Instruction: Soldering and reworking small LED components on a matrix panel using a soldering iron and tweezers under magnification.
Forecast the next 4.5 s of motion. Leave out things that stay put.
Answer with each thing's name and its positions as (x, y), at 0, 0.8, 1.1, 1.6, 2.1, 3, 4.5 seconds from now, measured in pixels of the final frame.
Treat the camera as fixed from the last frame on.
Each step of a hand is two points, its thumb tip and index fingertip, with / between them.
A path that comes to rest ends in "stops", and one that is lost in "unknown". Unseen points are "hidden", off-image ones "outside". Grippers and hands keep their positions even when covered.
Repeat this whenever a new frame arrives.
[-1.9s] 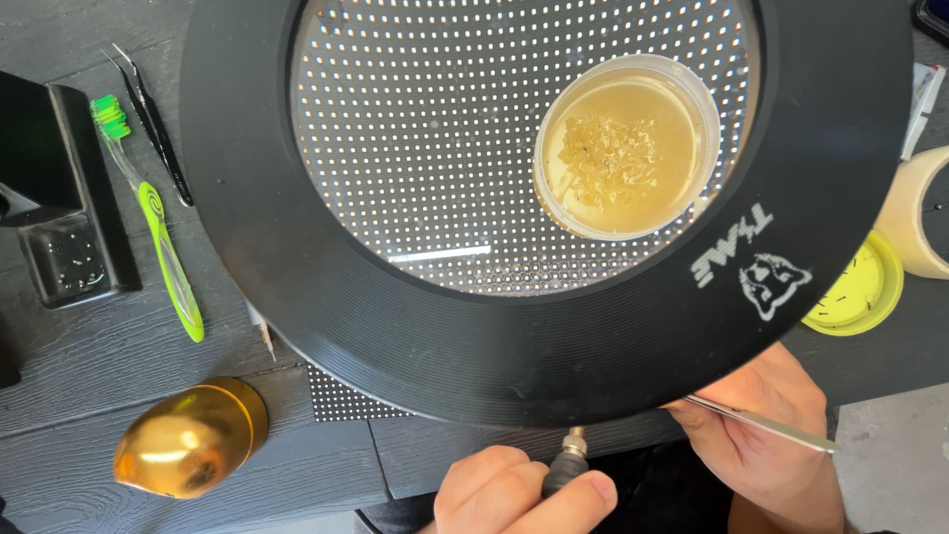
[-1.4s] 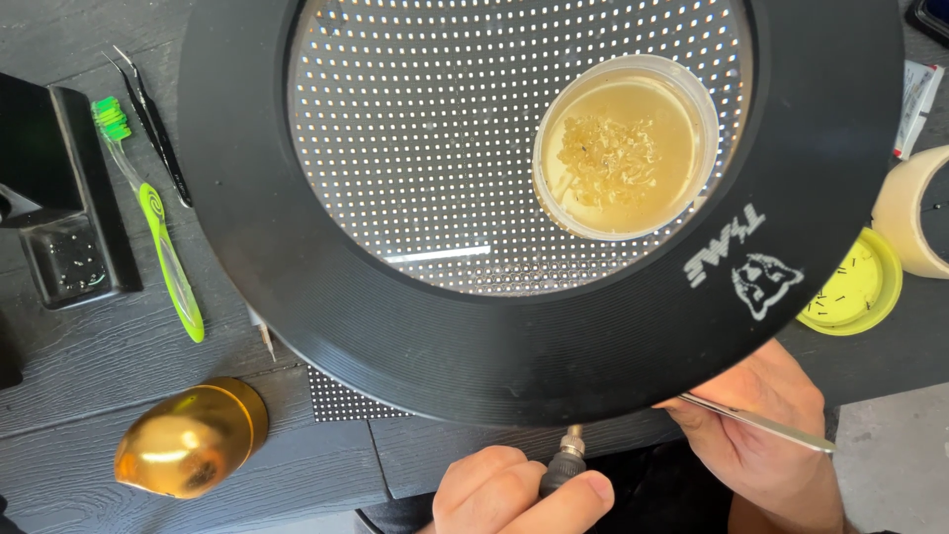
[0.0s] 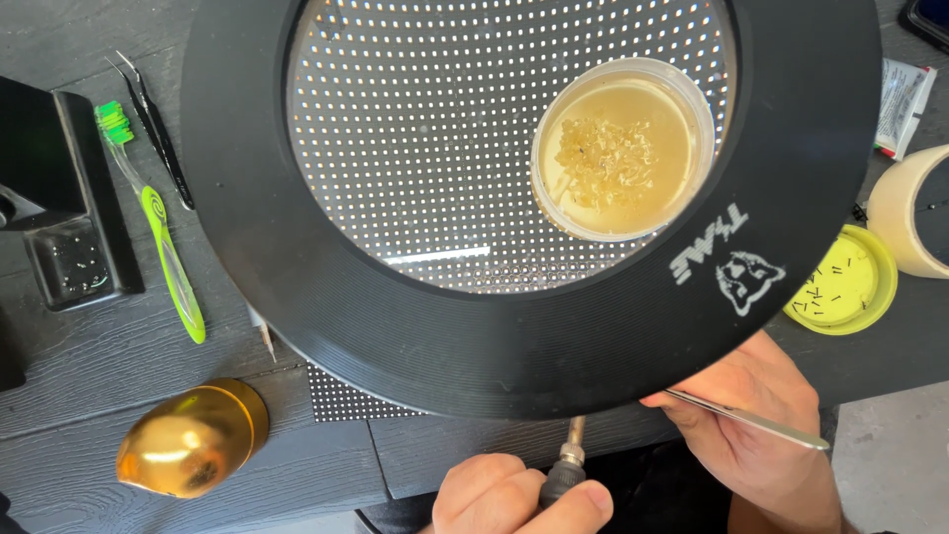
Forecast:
soldering iron with black handle: (562, 481) (562, 472) (561, 472) (562, 473) (552, 490) outside outside
silver curved tweezers: (737, 415) (736, 415) (731, 415) (732, 415) (731, 414) outside (415, 433)
left hand: (578, 494)/(602, 495) (571, 488)/(597, 485) (570, 485)/(599, 489) (560, 486)/(599, 490) (552, 499)/(592, 518) outside (482, 440)/(501, 399)
right hand: (658, 397)/(659, 388) (654, 397)/(661, 388) (653, 399)/(659, 386) (656, 398)/(657, 388) (656, 395)/(647, 382) outside outside

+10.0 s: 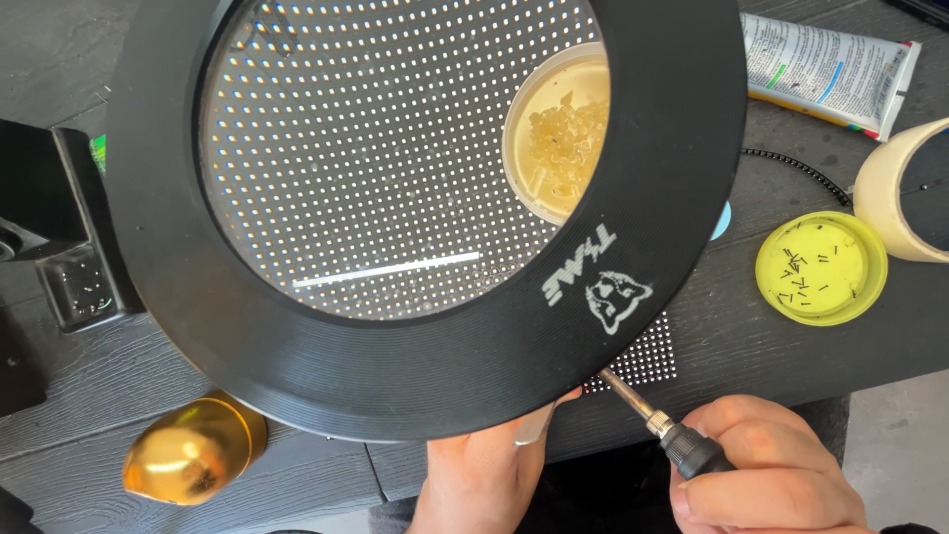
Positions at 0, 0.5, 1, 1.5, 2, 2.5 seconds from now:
soldering iron with black handle: (694, 451) (691, 451) (685, 449) (685, 450) (728, 436) (751, 441)
silver curved tweezers: (535, 420) (537, 418) (535, 409) (533, 405) (532, 406) (454, 424)
left hand: (564, 376)/(556, 356) (564, 378)/(558, 360) (565, 377)/(557, 357) (555, 368)/(557, 356) (554, 376)/(553, 361) (495, 412)/(486, 397)
right hand: (689, 485)/(694, 511) (700, 460)/(733, 530) (706, 459)/(740, 523) (673, 448)/(742, 530) (787, 532)/outside outside

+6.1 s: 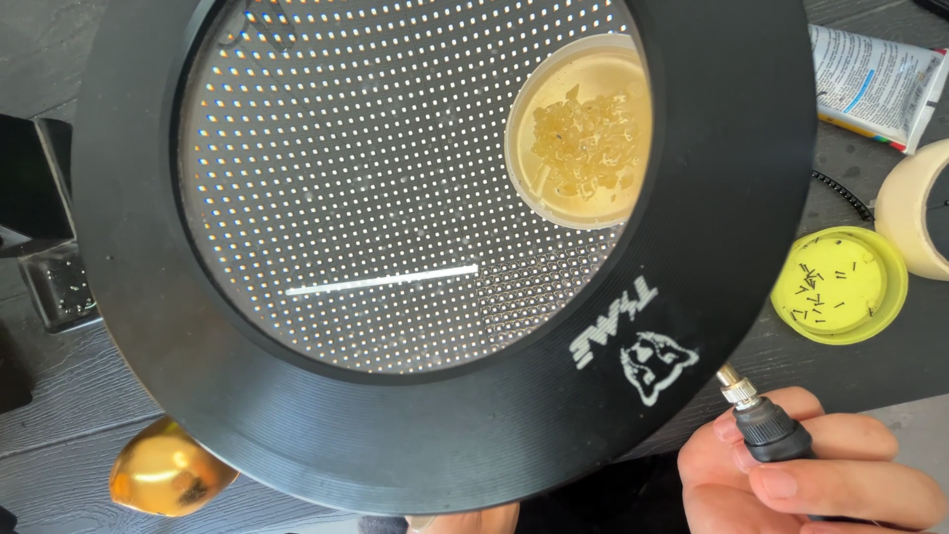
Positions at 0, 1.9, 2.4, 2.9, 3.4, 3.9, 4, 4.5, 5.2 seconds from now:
soldering iron with black handle: (771, 430) (767, 426) (767, 429) (774, 420) (895, 491) hidden hidden hidden hidden
silver curved tweezers: hidden hidden hidden (425, 483) (494, 522) outside outside outside hidden
right hand: (767, 420)/(787, 496) (817, 501)/(789, 520) (806, 489)/(792, 526) (808, 513)/(816, 529) outside outside unknown

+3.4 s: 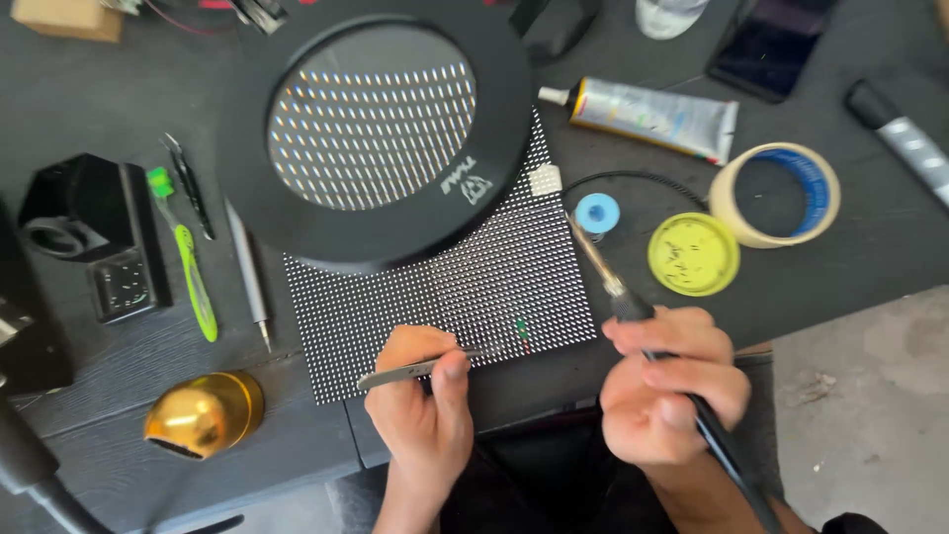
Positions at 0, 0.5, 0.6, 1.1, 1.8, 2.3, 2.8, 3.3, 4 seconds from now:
soldering iron with black handle: (638, 314) (926, 436) outside outside outside (617, 337) (547, 290) (569, 271) (527, 278)
silver curved tweezers: (420, 368) (514, 458) (601, 469) (614, 419) (635, 339) (356, 442) (328, 406) (441, 388) (418, 392)
black LED carrier tape strip: (635, 175) (635, 175) (635, 175) hidden hidden (503, 291) (497, 273) stops
left hand: (449, 356)/(452, 346) (550, 437)/(558, 410) (638, 442)/(663, 416) (664, 196)/(676, 203) (636, 391)/(648, 414) (369, 423)/(391, 441) (357, 372)/(372, 401) (484, 363)/(476, 376) (458, 363)/(446, 375)
right hand: (682, 399)/(660, 374) (887, 520)/(866, 526) outside outside outside (522, 416)/(527, 363) (479, 359)/(487, 344) (501, 366)/(511, 333) (480, 354)/(478, 337)

